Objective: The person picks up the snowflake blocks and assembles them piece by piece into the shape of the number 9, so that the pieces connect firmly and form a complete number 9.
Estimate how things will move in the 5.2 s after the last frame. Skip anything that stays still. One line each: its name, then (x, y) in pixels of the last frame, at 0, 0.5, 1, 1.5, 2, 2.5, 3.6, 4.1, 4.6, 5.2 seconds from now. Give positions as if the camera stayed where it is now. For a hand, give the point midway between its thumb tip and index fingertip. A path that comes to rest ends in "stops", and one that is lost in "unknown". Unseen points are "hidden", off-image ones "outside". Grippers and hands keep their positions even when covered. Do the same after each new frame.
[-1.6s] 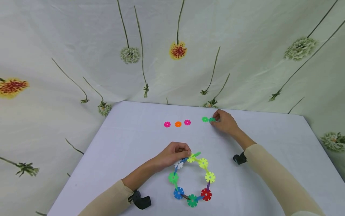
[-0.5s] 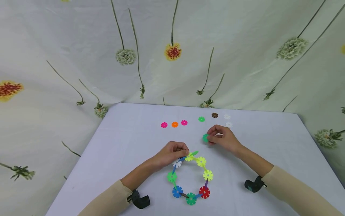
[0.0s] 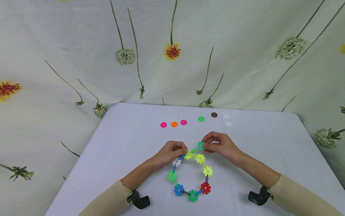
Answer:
multicolored snowflake block ring assembly: (200, 159) (200, 160) (200, 162) (200, 162) (198, 163) (191, 161) stops
teal green snowflake block: (201, 146) (198, 148) (198, 150) (195, 151) (193, 152) (186, 151) stops
light green snowflake block: (201, 119) (201, 119) (201, 119) (201, 119) (201, 119) (201, 119) (201, 117) (198, 123) (194, 134) (190, 143)
right hand: (196, 143) (193, 145) (193, 147) (190, 148) (195, 141) (198, 124) (194, 118) (193, 122) (189, 132) (185, 141)

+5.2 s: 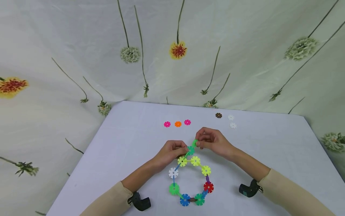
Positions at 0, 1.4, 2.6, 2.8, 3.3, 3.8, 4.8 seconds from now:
white snowflake block: (233, 125) (233, 125) (232, 125) (233, 125) (236, 124) (219, 133) (203, 142)
right hand: (189, 141) (201, 136) (228, 125) (228, 124) (229, 122) (213, 131) (196, 139)

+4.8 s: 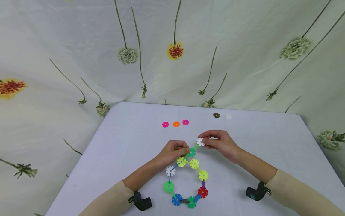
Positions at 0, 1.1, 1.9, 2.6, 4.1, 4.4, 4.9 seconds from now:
teal green snowflake block: (192, 152) (189, 152) (191, 152) (193, 159) (186, 157) stops
light green snowflake block: (196, 148) (192, 147) (193, 147) (195, 153) (189, 151) stops
white snowflake block: (201, 142) (197, 144) (196, 141) (197, 146) (192, 145) (191, 145) (194, 145)
brown snowflake block: (216, 115) (216, 115) (216, 115) (216, 115) (215, 115) (215, 116) (211, 125)
right hand: (194, 139) (191, 142) (192, 139) (193, 144) (209, 115) (209, 115) (205, 123)

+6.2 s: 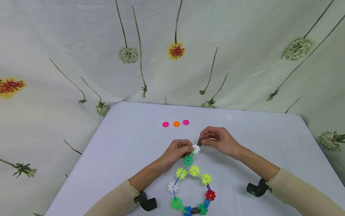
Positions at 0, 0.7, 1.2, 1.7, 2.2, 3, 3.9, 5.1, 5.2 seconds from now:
white snowflake block: (229, 116) (229, 116) (229, 116) (229, 116) (229, 116) (228, 116) (218, 123) (202, 141) (202, 141)
right hand: (194, 140) (194, 143) (195, 143) (204, 132) (222, 117) (222, 116) (211, 122) (195, 137) (195, 137)

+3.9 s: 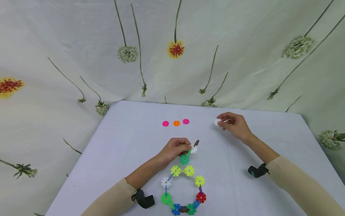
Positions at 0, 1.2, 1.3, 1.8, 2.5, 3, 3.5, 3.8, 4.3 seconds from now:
teal green snowflake block: (184, 160) (185, 161) (185, 161) (185, 162) (187, 166) (181, 167) (179, 166) stops
light green snowflake block: (189, 154) (190, 156) (190, 156) (190, 156) (190, 160) (184, 161) (181, 160) stops
white snowflake block: (194, 149) (194, 151) (195, 151) (195, 151) (194, 154) (188, 155) (184, 154) stops
brown snowflake block: (196, 143) (198, 145) (198, 145) (198, 146) (196, 148) (191, 149) (188, 148) stops
white snowflake block: (218, 122) (202, 141) (202, 141) (201, 142) (199, 143) (195, 144) (191, 143) (189, 142) (187, 142)
left hand: (184, 148) (185, 149) (185, 150) (186, 150) (187, 148) (186, 144) (183, 143) stops
right hand: (211, 121) (195, 137) (195, 137) (194, 138) (192, 139) (190, 140) (188, 127) (183, 122) (180, 121)

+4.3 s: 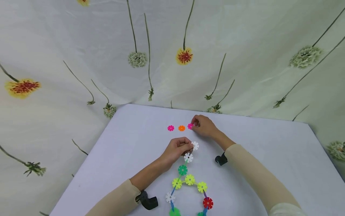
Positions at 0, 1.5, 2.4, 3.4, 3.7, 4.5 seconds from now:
teal green snowflake block: (183, 170) (183, 169) (179, 171) (176, 172) (176, 172) (179, 169)
light green snowflake block: (185, 164) (185, 163) (183, 165) (179, 166) (179, 166) (181, 162)
white snowflake block: (188, 157) (188, 156) (185, 158) (181, 159) (182, 159) (184, 156)
brown snowflake block: (191, 151) (191, 151) (189, 153) (184, 153) (185, 153) (186, 150)
pink snowflake block: (191, 126) (203, 143) (198, 145) (193, 145) (194, 145) (196, 142)
orange snowflake block: (182, 128) (182, 128) (182, 128) (182, 128) (181, 128) (195, 134)
left hand: (187, 146) (185, 145) (184, 146) (179, 146) (180, 146) (181, 144)
right hand: (185, 126) (198, 142) (193, 146) (176, 128) (175, 128) (189, 132)

